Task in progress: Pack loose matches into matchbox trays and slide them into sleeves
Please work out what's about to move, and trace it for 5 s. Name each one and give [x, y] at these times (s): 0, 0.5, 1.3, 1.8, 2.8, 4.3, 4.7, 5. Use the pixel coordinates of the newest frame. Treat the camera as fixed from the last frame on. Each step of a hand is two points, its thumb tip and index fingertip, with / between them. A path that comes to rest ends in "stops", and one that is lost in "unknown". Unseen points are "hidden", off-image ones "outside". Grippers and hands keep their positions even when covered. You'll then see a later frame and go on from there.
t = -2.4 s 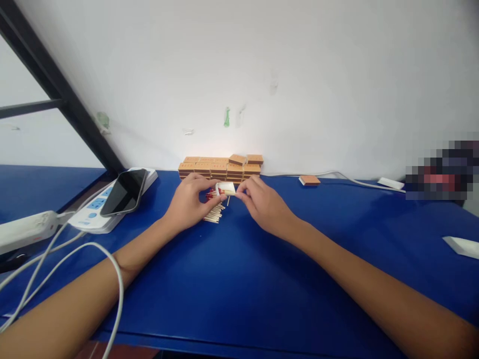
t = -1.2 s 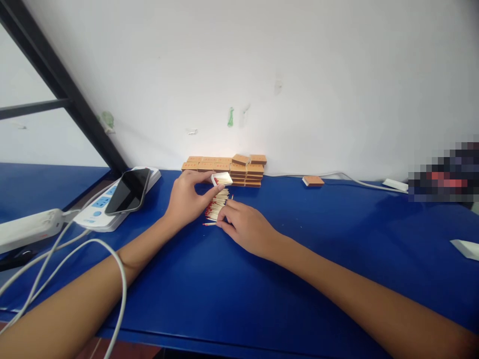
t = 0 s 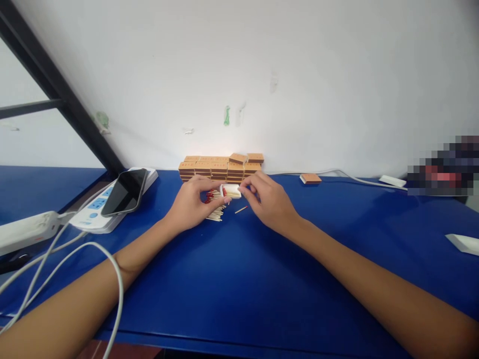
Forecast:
white matchbox tray: [231, 190] [221, 180] [231, 188] [220, 176] [234, 195] [221, 183] [234, 197] [233, 194]
red-tipped match: [240, 209] [238, 212] [231, 184] hidden hidden hidden hidden hidden
small bunch of red-tipped matches: hidden hidden hidden [211, 218] [234, 191] hidden hidden hidden
red-tipped match: hidden hidden hidden hidden hidden [225, 200] [234, 192] [233, 191]
left hand: [231, 198]/[229, 186] [221, 186]/[218, 177] [231, 197]/[228, 185] [219, 182]/[217, 172] [233, 203]/[232, 188] [221, 190]/[219, 178] [234, 204]/[233, 190] [233, 201]/[231, 188]
right hand: [242, 189]/[242, 193] [239, 210]/[241, 212] [239, 183]/[240, 184] [221, 220]/[223, 222] [246, 189]/[244, 193] [233, 199]/[233, 203] [243, 190]/[242, 194] [242, 190]/[241, 195]

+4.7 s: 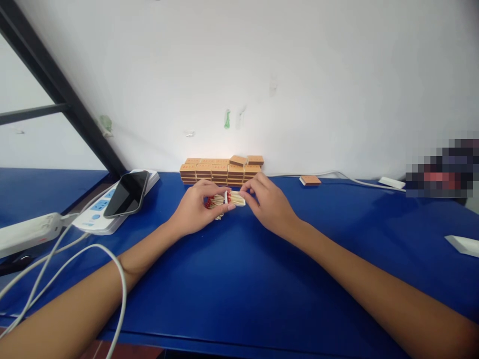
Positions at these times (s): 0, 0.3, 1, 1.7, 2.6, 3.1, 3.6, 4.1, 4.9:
white matchbox tray: [235, 198] [233, 196] [223, 182] [223, 186] [227, 187] [223, 183] [223, 183] [223, 184] [229, 191]
small bunch of red-tipped matches: hidden hidden [211, 217] [218, 217] [229, 189] hidden hidden hidden hidden
small bunch of red-tipped matches: hidden hidden hidden hidden [219, 223] [216, 224] [212, 224] [210, 226] [230, 188]
left hand: [235, 206]/[233, 192] [233, 203]/[231, 190] [222, 188]/[220, 181] [223, 192]/[220, 184] [227, 193]/[222, 184] [223, 189]/[219, 181] [223, 189]/[220, 180] [223, 189]/[220, 182] [231, 198]/[227, 187]
right hand: [244, 192]/[243, 195] [242, 192]/[241, 196] [219, 220]/[219, 222] [228, 214]/[229, 218] [241, 193]/[237, 197] [221, 220]/[219, 221] [220, 222]/[223, 225] [215, 223]/[219, 227] [239, 191]/[238, 194]

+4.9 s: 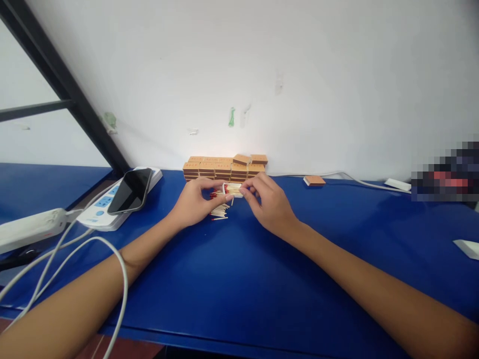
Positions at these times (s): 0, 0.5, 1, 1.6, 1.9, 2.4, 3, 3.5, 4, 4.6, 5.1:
white matchbox tray: [233, 189] [227, 183] [227, 186] [235, 195] [226, 181] [225, 181] [225, 182] [225, 183] [227, 186] stops
small bunch of red-tipped matches: [219, 218] [217, 219] [224, 206] [235, 192] hidden hidden hidden hidden hidden hidden hidden
small bunch of red-tipped matches: hidden hidden hidden hidden hidden [215, 217] [217, 227] stops
left hand: [234, 197]/[230, 186] [226, 188]/[223, 180] [226, 192]/[225, 183] [235, 201]/[233, 189] [225, 187]/[223, 180] [224, 186]/[222, 181] [225, 186]/[222, 181] [226, 188]/[223, 182] [226, 191]/[223, 182] stops
right hand: [243, 189]/[242, 193] [224, 218]/[223, 220] [232, 204]/[233, 208] [244, 189]/[242, 193] [230, 204]/[230, 207] [226, 214]/[226, 218] [227, 223]/[227, 227] [226, 223]/[228, 228] [222, 224]/[225, 226] [228, 218]/[228, 224] [226, 222]/[228, 226]

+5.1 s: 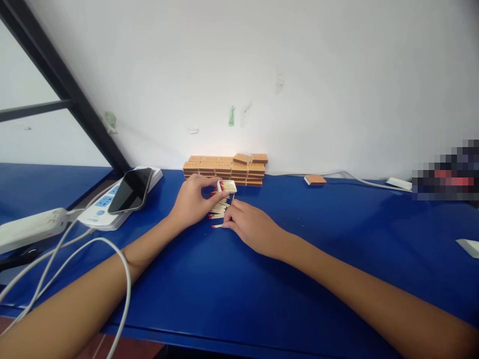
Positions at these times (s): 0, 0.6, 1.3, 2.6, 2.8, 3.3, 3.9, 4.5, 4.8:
white matchbox tray: [228, 186] [236, 195] [226, 180] [233, 192] [235, 195] [238, 196] [238, 199] [231, 187] [230, 186]
small bunch of red-tipped matches: [218, 226] [235, 190] hidden hidden hidden hidden hidden hidden hidden
red-tipped match: hidden hidden hidden [237, 190] [239, 192] [245, 224] stops
left hand: [228, 192]/[224, 186] [235, 202]/[233, 189] [227, 186]/[223, 179] [232, 199]/[231, 187] [233, 201]/[232, 189] [237, 202]/[235, 190] [238, 205]/[236, 192] [232, 192]/[227, 182] [230, 190]/[226, 180]
right hand: [226, 221]/[228, 225] [244, 190]/[245, 195] [237, 198]/[237, 201] [248, 189]/[248, 193] [248, 190]/[248, 194] [246, 190]/[243, 194] [244, 197]/[245, 199] [242, 206]/[244, 207] [241, 213]/[246, 214]

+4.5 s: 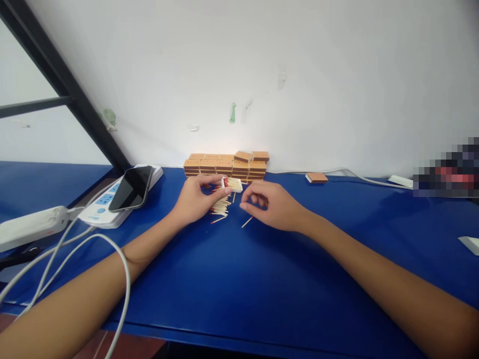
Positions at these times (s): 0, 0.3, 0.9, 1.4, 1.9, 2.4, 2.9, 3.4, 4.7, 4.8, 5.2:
red-tipped match: [219, 219] [219, 219] [219, 219] [219, 219] [219, 219] [219, 219] [221, 222] [236, 185] hidden hidden hidden
red-tipped match: hidden [239, 194] [237, 205] [239, 186] hidden hidden hidden hidden hidden hidden hidden
left hand: [233, 190]/[228, 179] [232, 187]/[227, 177] [232, 187]/[227, 177] [234, 192]/[228, 180] [229, 182]/[225, 174] [229, 183]/[226, 175] [229, 185]/[225, 176] [239, 198]/[235, 183] [229, 182]/[224, 172] stops
right hand: [244, 203]/[246, 204] [243, 211]/[247, 212] [241, 204]/[243, 205] [248, 185]/[249, 190] [238, 216]/[241, 213] [230, 214]/[232, 217] [227, 215]/[230, 220] [243, 183]/[243, 188] [226, 215]/[228, 220] [228, 214]/[229, 219] [233, 213]/[234, 217]

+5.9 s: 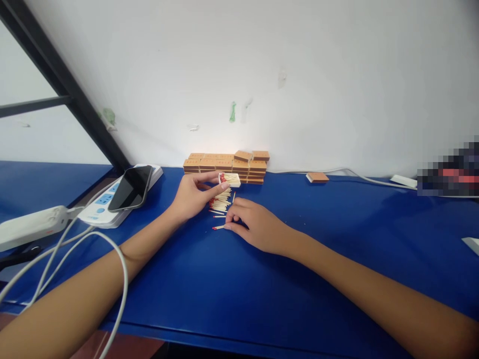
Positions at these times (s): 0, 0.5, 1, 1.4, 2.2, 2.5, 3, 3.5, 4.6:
white matchbox tray: [230, 181] [233, 186] [231, 181] [228, 179] [228, 180] [229, 181] [237, 190] stops
small bunch of red-tipped matches: [219, 227] [237, 184] hidden hidden hidden hidden hidden hidden hidden
small bunch of red-tipped matches: [219, 216] [219, 216] [219, 216] [218, 218] [218, 217] [219, 221] [238, 184] [237, 188] hidden
left hand: [230, 185]/[225, 174] [235, 192]/[231, 181] [232, 187]/[226, 176] [229, 185]/[224, 173] [230, 185]/[224, 175] [230, 186]/[224, 175] [238, 197]/[235, 184] stops
right hand: [228, 224]/[229, 228] [245, 183]/[247, 188] [243, 187]/[244, 192] [227, 214]/[229, 220] [228, 212]/[229, 215] [226, 216]/[229, 220] [247, 181]/[248, 185] [241, 187]/[243, 190] [240, 189]/[241, 191]

